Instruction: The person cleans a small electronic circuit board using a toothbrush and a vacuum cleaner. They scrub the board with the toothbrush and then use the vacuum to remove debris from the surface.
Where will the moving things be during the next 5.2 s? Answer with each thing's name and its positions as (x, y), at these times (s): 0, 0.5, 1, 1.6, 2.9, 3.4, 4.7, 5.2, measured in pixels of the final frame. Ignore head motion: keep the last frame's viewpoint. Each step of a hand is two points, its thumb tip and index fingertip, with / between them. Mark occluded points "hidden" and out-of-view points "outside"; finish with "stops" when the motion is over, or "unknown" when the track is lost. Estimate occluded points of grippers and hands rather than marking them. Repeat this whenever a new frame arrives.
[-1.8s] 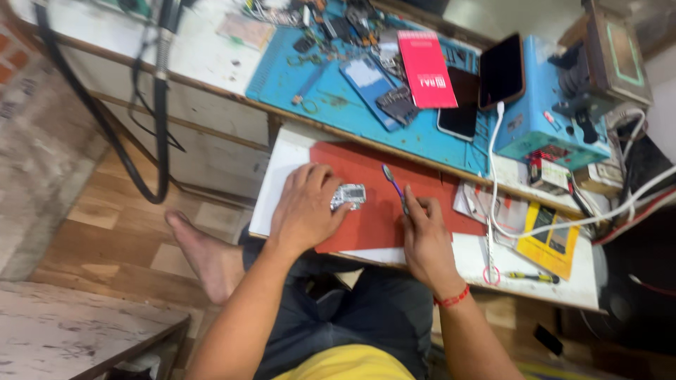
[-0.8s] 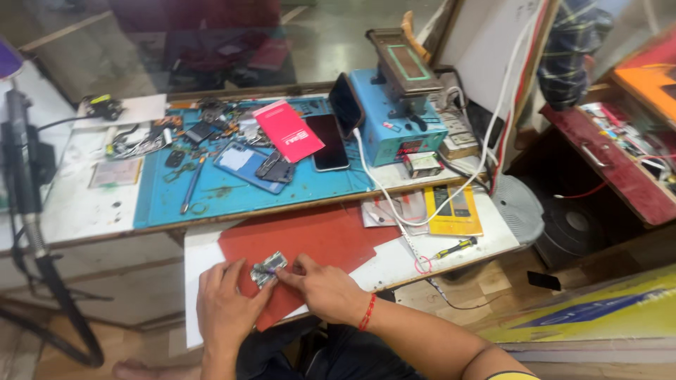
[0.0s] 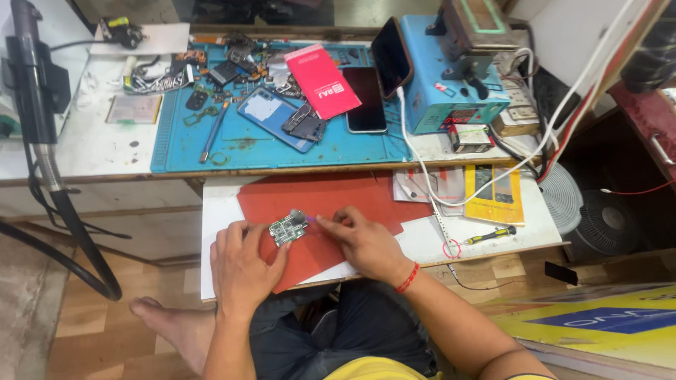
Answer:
small green circuit board: (288, 227) (284, 227) (284, 224) (280, 220) (282, 222) (285, 219) (284, 210) (283, 213)
purple toothbrush: (311, 220) (290, 236) (294, 237) (304, 225) (299, 213) (293, 232) (346, 216) (290, 226)
left hand: (286, 246)/(267, 228) (286, 248)/(261, 232) (284, 245)/(261, 225) (279, 241)/(259, 219) (286, 245)/(260, 217) (285, 248)/(260, 219) outside/(440, 330) (286, 237)/(266, 217)
right hand: (339, 237)/(317, 219) (326, 252)/(298, 230) (329, 250)/(294, 227) (336, 237)/(306, 220) (336, 243)/(305, 223) (327, 249)/(295, 230) (354, 229)/(343, 212) (328, 237)/(301, 219)

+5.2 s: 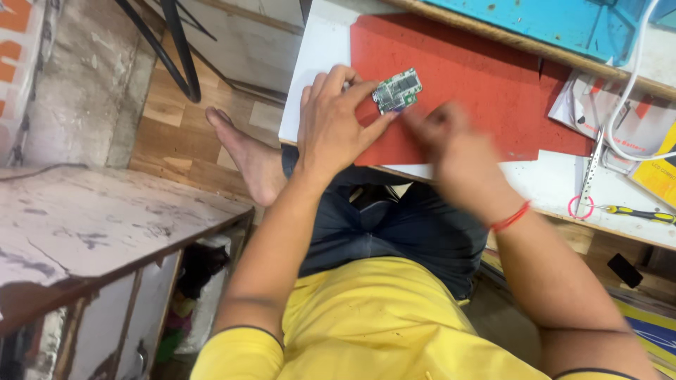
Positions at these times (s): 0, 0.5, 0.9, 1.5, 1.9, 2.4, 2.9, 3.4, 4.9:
purple toothbrush: (401, 109) (396, 114) (408, 92) (419, 77) (423, 76) (407, 102) (385, 111) (402, 111) (399, 97)
left hand: (392, 121)/(378, 88) (391, 120)/(372, 86) (392, 114)/(372, 82) (390, 123)/(368, 82) (391, 122)/(368, 85) (390, 118)/(371, 83) (390, 121)/(369, 81) (393, 122)/(369, 71) (391, 120)/(372, 88)
right hand: (443, 140)/(418, 105) (443, 146)/(411, 110) (445, 130)/(414, 96) (446, 126)/(415, 94) (448, 125)/(422, 91) (436, 136)/(409, 101) (436, 130)/(402, 100) (444, 148)/(415, 112) (434, 128)/(410, 96)

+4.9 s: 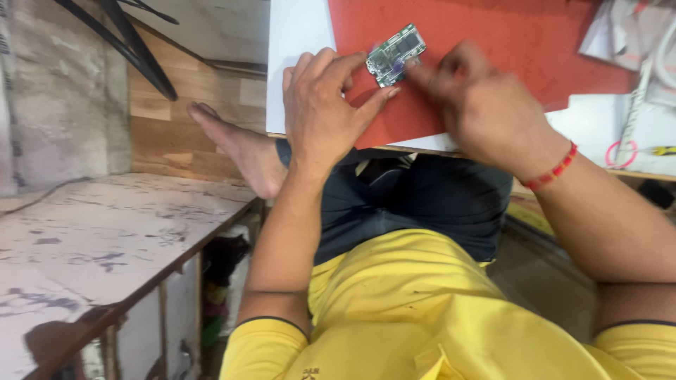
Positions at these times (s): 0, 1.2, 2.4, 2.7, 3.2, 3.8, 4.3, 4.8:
purple toothbrush: (399, 68) (405, 75) (406, 73) (412, 61) (423, 40) (416, 47) (419, 41) (404, 81)
right hand: (444, 98)/(412, 65) (469, 67)/(427, 60) (453, 92)/(421, 57) (453, 93)/(426, 55) (455, 96)/(425, 58) (457, 91)/(426, 57) (457, 93)/(420, 57) (455, 105)/(420, 71)

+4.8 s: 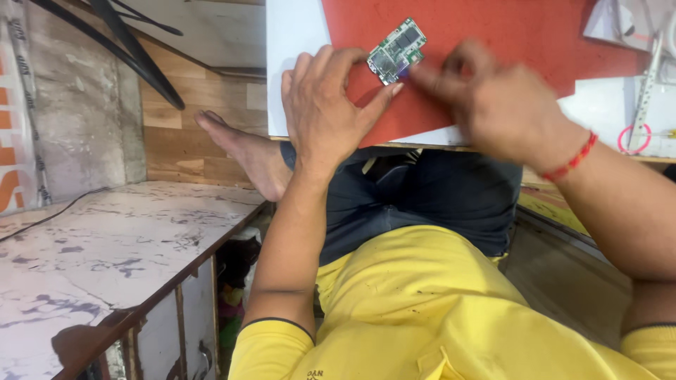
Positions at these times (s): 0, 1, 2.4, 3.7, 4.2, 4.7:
purple toothbrush: (405, 72) (400, 75) (388, 59) hidden hidden hidden
left hand: (397, 86)/(365, 59) (394, 88)/(361, 62) (387, 78)/(357, 44) (388, 77)/(361, 50) (388, 75)/(361, 45) (394, 78)/(366, 47)
right hand: (459, 94)/(421, 60) (461, 115)/(415, 78) (443, 88)/(402, 54) (460, 75)/(422, 38) (464, 73)/(423, 42) (460, 72)/(422, 52)

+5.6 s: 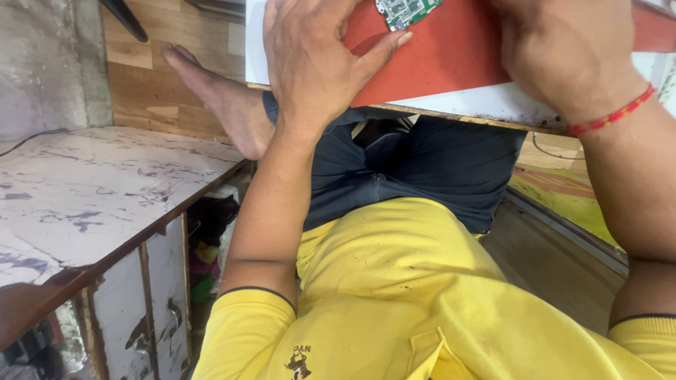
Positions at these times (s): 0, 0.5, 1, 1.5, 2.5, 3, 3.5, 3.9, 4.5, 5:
small green circuit board: (408, 9) (416, 2) (409, 9) (409, 13) outside (347, 27) (347, 27) (347, 27) (372, 6) (353, 4)
purple toothbrush: hidden hidden hidden hidden outside outside outside (572, 0) stops
black air wand with hose: hidden hidden hidden hidden hidden hidden hidden outside (200, 26) (214, 43)
left hand: (403, 31)/outside (407, 28)/(365, 2) (405, 28)/(365, 0) (404, 28)/(356, 12) (396, 47)/outside unknown
right hand: (511, 30)/outside (482, 36)/(462, 3) (493, 42)/outside (504, 49)/(464, 6) (524, 1)/outside (503, 5)/outside (477, 26)/outside (364, 30)/outside (419, 26)/outside (407, 16)/outside

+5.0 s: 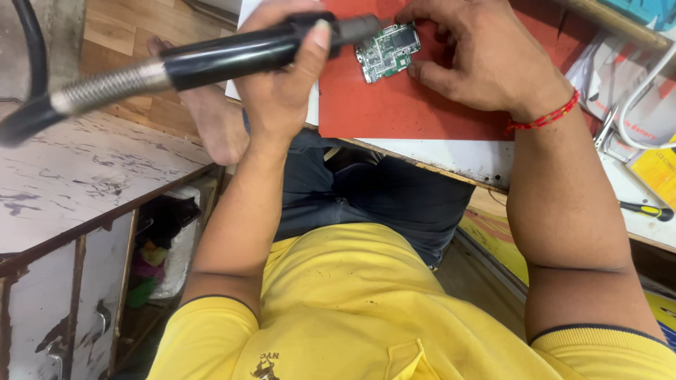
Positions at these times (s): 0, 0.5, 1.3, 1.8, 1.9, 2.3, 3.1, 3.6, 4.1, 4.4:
small green circuit board: (388, 52) (388, 54) (384, 41) (377, 48) (378, 44) (378, 44) (383, 39) stops
black air wand with hose: (248, 53) (263, 58) (264, 62) (251, 54) (242, 51) (248, 57) (256, 48) (268, 53) (262, 56) (259, 51)
left hand: (333, 42)/(328, 25) (335, 40)/(326, 22) (327, 39)/(325, 23) (315, 35)/(311, 25) (309, 30)/(306, 25) (320, 36)/(316, 26) (320, 29)/(315, 28) (331, 38)/(323, 32) (336, 41)/(330, 31) (331, 36)/(325, 16)
right hand: (419, 67)/(409, 22) (415, 67)/(408, 19) (426, 44)/(419, 14) (421, 46)/(411, 14) (422, 45)/(416, 14) (423, 46)/(424, 19) (425, 41)/(430, 15) (429, 38)/(434, 11) unknown

